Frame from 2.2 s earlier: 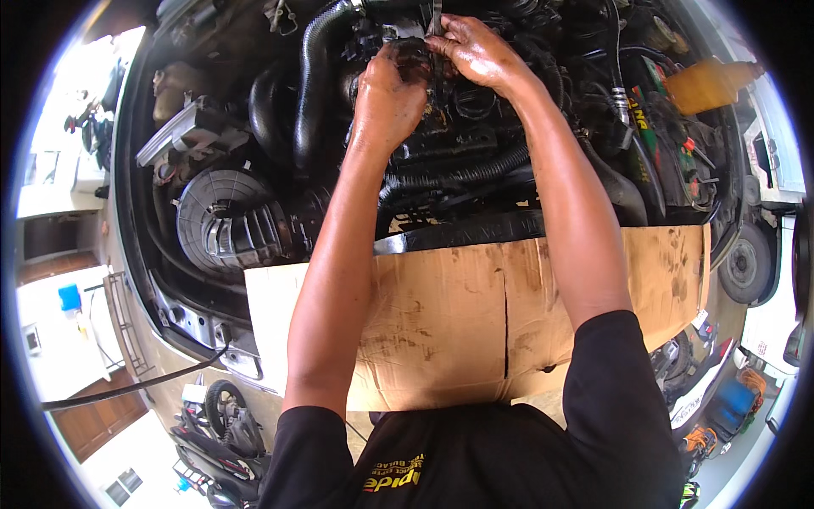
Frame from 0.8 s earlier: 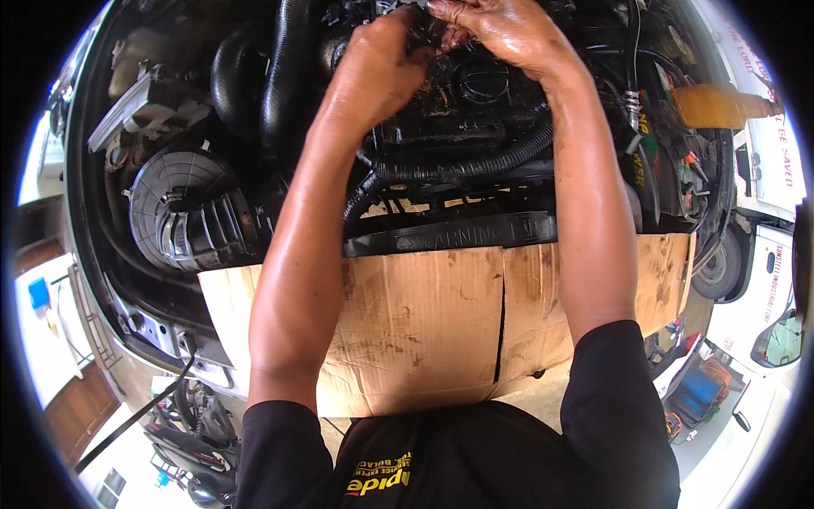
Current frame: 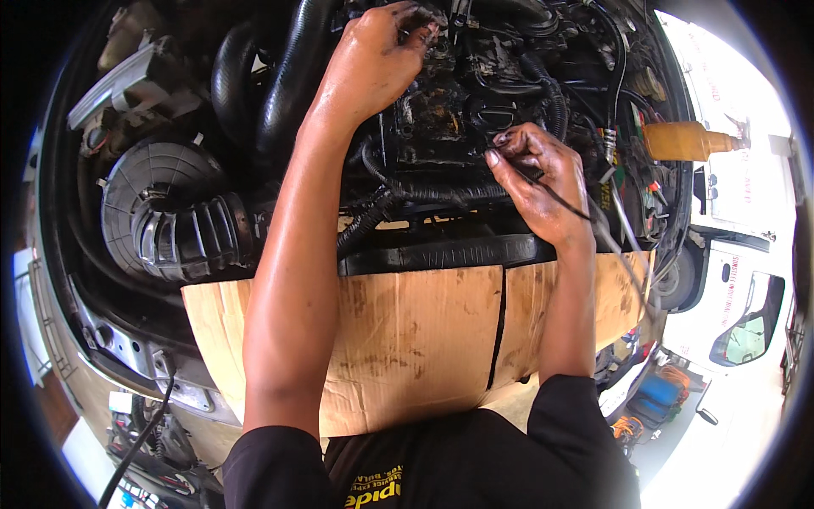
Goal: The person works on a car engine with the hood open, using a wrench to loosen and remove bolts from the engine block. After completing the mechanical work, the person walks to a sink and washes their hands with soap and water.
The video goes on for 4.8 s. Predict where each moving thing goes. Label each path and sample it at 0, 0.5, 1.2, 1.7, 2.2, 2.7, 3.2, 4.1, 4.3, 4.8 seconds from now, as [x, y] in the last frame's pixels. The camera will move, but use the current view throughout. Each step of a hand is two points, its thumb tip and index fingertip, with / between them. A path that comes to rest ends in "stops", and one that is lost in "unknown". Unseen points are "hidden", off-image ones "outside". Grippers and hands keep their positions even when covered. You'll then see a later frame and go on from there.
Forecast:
long thin bent metal strip: [598, 229] [561, 273] [528, 277] [530, 255] [564, 265] [552, 274] [563, 258] [647, 222] [630, 238] [602, 114]
left hand: [432, 24]/[423, 10] [431, 84]/[428, 71] [428, 92]/[425, 77] [430, 81]/[425, 65] [424, 81]/[424, 70] [428, 86]/[426, 70] [427, 88]/[425, 72] [438, 92]/[433, 76] stops
right hand: [495, 158]/[509, 156] [494, 179]/[503, 173] [491, 185]/[484, 167] [485, 179]/[483, 163] [489, 184]/[490, 166] [492, 189]/[496, 174] [489, 172]/[490, 154] [538, 172]/[545, 157] [547, 171]/[560, 176] [556, 124]/[564, 134]

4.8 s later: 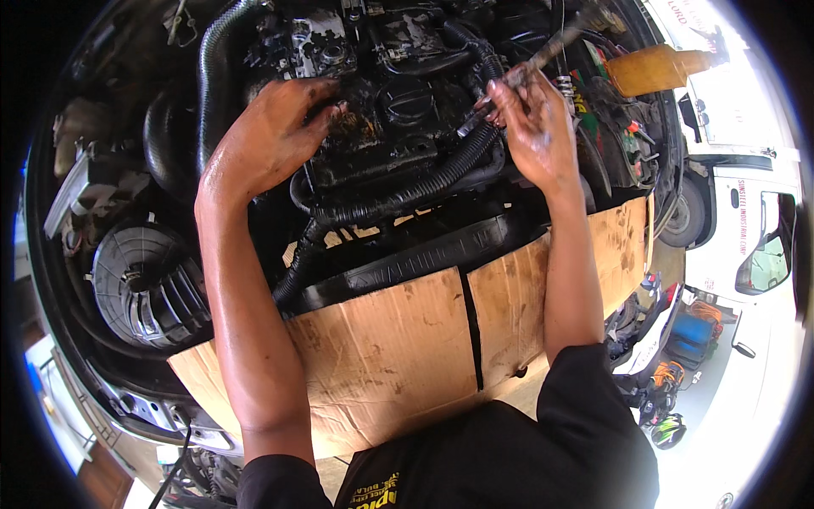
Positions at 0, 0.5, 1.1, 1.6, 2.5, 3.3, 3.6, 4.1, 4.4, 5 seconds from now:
long thin bent metal strip: [537, 61] [530, 66] [582, 61] [517, 66] [494, 42] [464, 41] [496, 39] [416, 70] [470, 74] [429, 70]
left hand: [335, 109]/[331, 88] [337, 110]/[331, 90] [336, 111]/[331, 93] [337, 122]/[339, 94] [368, 71]/[347, 39] [373, 83]/[359, 50] [370, 83]/[361, 44] [399, 41]/[371, 23] [441, 62]/[409, 47] [387, 41]/[381, 17]
right hand: [484, 89]/[499, 97] [459, 127]/[466, 129] [466, 127]/[475, 128] [453, 116]/[463, 118] [468, 90]/[487, 101] [446, 81]/[470, 76] [465, 65]/[484, 67] [417, 94]/[421, 75] [472, 93]/[455, 79] [452, 102]/[455, 90]

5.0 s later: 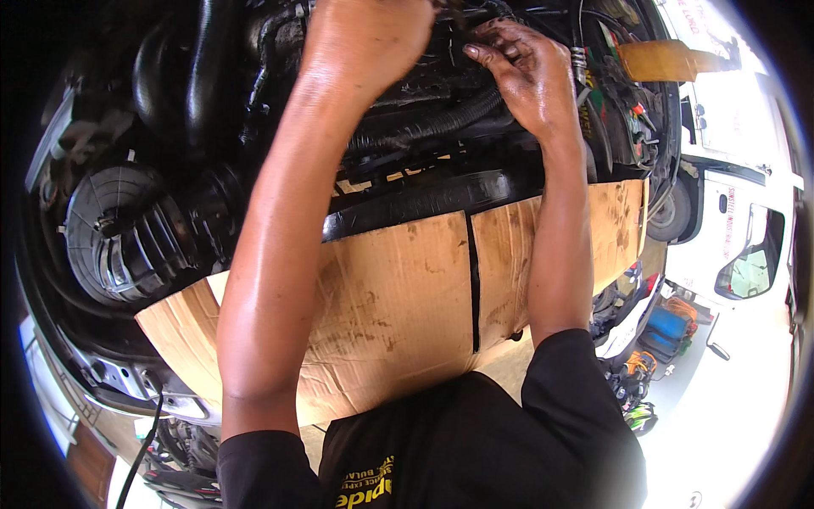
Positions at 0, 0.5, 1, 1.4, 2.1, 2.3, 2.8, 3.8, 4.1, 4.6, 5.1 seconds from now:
long thin bent metal strip: [458, 15] [468, 31] [479, 32] [475, 33] [452, 28] [477, 26] [452, 23] [491, 32] [626, 62] [614, 113] [629, 99]
right hand: [472, 52]/[477, 42] [476, 50]/[484, 33] [477, 55]/[486, 48] [470, 52]/[481, 47] [463, 48]/[472, 46] [471, 49]/[480, 41] [454, 48]/[467, 43] [469, 52]/[478, 46] [506, 67]/[519, 74] [503, 81]/[509, 91] [502, 74]/[505, 84]

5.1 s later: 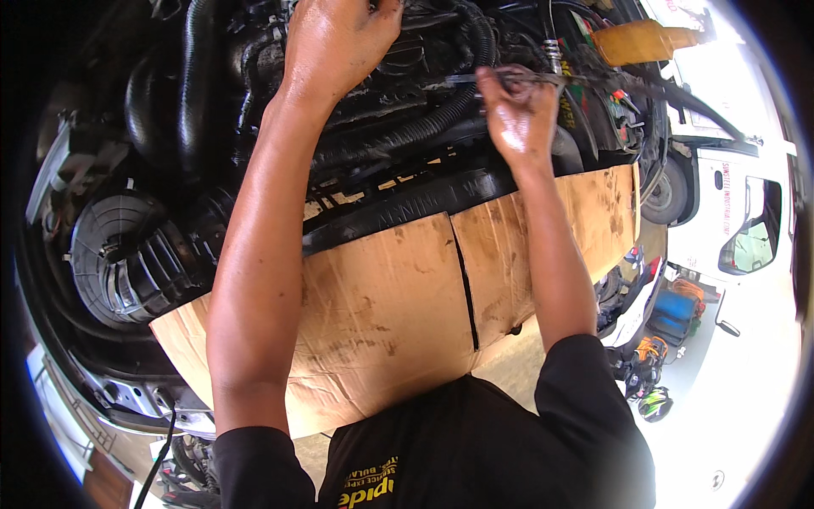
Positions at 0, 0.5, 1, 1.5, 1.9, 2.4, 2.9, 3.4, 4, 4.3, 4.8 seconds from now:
long thin bent metal strip: [604, 83] [592, 76] [608, 86] [578, 58] [582, 70] [577, 59] [586, 69] [570, 55] [580, 61] [588, 61] [608, 90]
left hand: outside outside outside outside outside outside outside outside outside outside [461, 27]/[436, 31]
right hand: [476, 74]/[480, 83] [466, 70]/[475, 87] [477, 66]/[482, 86] [441, 73]/[447, 81] [460, 70]/[464, 75] [440, 71]/[442, 74] [451, 69]/[456, 74] [447, 67]/[450, 71] [450, 73]/[455, 72] [450, 71]/[456, 72] [477, 70]/[479, 70]

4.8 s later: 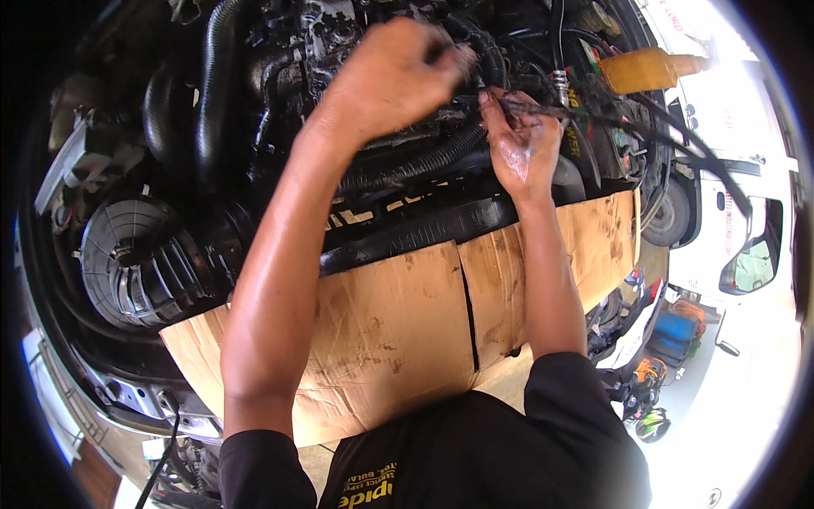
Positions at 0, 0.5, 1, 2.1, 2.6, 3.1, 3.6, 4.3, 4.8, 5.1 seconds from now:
long thin bent metal strip: [610, 123] [533, 244] [499, 260] [424, 252] [467, 238] [353, 71] [381, 30] [408, 45] [436, 20] [496, 15]
left hand: [474, 63]/[449, 65] [512, 175]/[529, 191] [503, 197]/[515, 223] [460, 176]/[460, 185] [472, 159]/[482, 175] [342, 55]/[365, 54] [354, 31]/[373, 29] [367, 29]/[393, 47] [359, 43]/[377, 45] [376, 51]/[386, 47]
right hand: [486, 102]/[488, 101] [487, 131]/[476, 110] [480, 148]/[491, 134] [439, 131]/[448, 121] [459, 116]/[466, 100] [399, 146]/[385, 77] [412, 52]/[410, 31] [429, 57]/[427, 37] [482, 44]/[487, 18] [520, 31]/[524, 15]

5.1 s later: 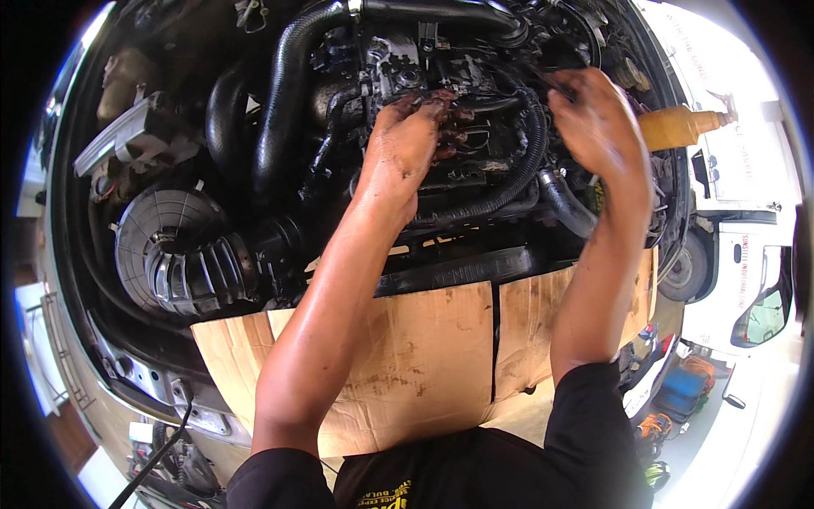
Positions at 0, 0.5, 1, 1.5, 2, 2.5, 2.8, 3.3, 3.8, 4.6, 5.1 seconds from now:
long thin bent metal strip: [541, 76] [536, 83] [530, 108] [543, 119] [561, 108] [541, 82] [540, 84] [528, 76] [570, 128] [586, 167] [582, 182]
left hand: [438, 102]/[444, 97] [432, 113]/[415, 105] [435, 113]/[420, 106] [437, 116]/[420, 111] [436, 121]/[415, 112] [449, 120]/[430, 121] [442, 127]/[422, 118] [450, 132]/[430, 121] [532, 140]/[529, 101] [515, 128]/[506, 110] [528, 140]/[521, 120]
right hand: [560, 93]/[564, 78] [560, 101]/[565, 90] [568, 127]/[569, 112] [594, 147]/[598, 134] [617, 131]/[615, 116] [606, 103]/[590, 79] [606, 104]/[587, 81] [589, 101]/[579, 84] [594, 145]/[604, 130] [567, 140]/[574, 120] [571, 151]/[571, 133]

